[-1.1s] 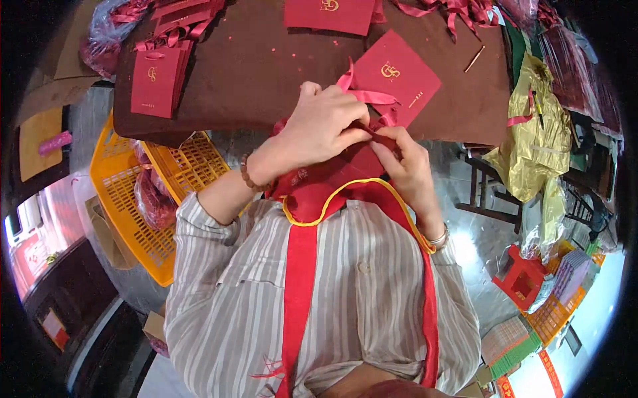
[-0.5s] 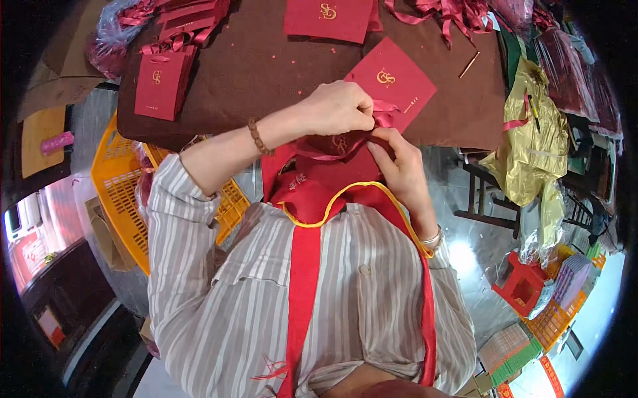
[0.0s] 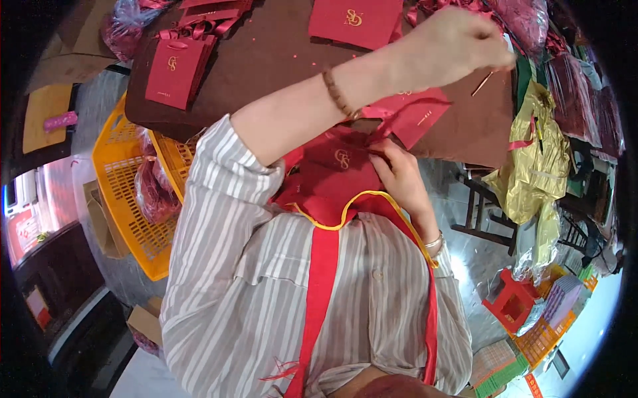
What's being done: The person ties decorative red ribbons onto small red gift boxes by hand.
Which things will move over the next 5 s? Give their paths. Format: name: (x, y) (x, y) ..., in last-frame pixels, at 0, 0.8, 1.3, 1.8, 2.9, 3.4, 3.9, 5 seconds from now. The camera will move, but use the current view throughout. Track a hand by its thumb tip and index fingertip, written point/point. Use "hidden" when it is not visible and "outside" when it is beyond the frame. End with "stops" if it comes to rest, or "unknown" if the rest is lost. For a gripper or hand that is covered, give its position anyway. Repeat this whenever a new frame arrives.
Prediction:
red gift bag with ribbon handles: (339, 162) (335, 159) (344, 146) (332, 146) (334, 136) (290, 121) (300, 148) (176, 61)
left hand: (499, 63)/(495, 67) (408, 119)/(396, 115) (329, 74)/(327, 84) (304, 55)/(310, 63) (291, 126)/(300, 105) (249, 123)/(257, 99) (257, 140)/(265, 110) (151, 80)/(147, 70)
right hand: (372, 157)/(373, 147) (367, 160)/(379, 138) (378, 153)/(392, 131) (353, 170)/(380, 143) (402, 129)/(424, 112) (408, 127)/(420, 106) (379, 136)/(353, 131) (391, 110)/(384, 103)

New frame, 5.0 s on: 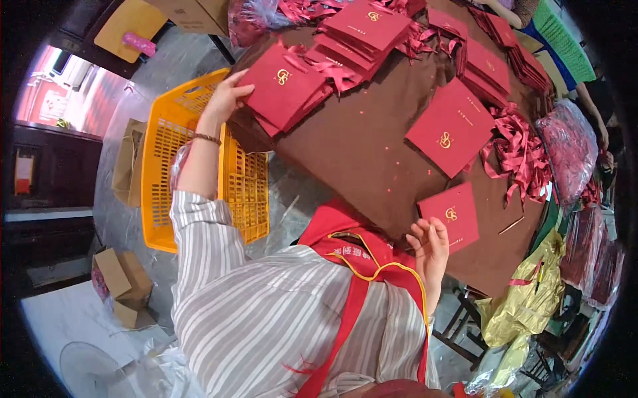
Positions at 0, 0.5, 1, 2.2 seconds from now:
red gift bag with ribbon handles: (281, 83) (277, 79) (267, 88) (265, 74)
left hand: (252, 86)/(251, 72) (243, 73)/(243, 60) (274, 128)/(278, 106) (295, 82)/(289, 64)
right hand: (434, 228)/(431, 219) (451, 236)/(451, 228) (450, 235)/(451, 227) (456, 242)/(458, 234)

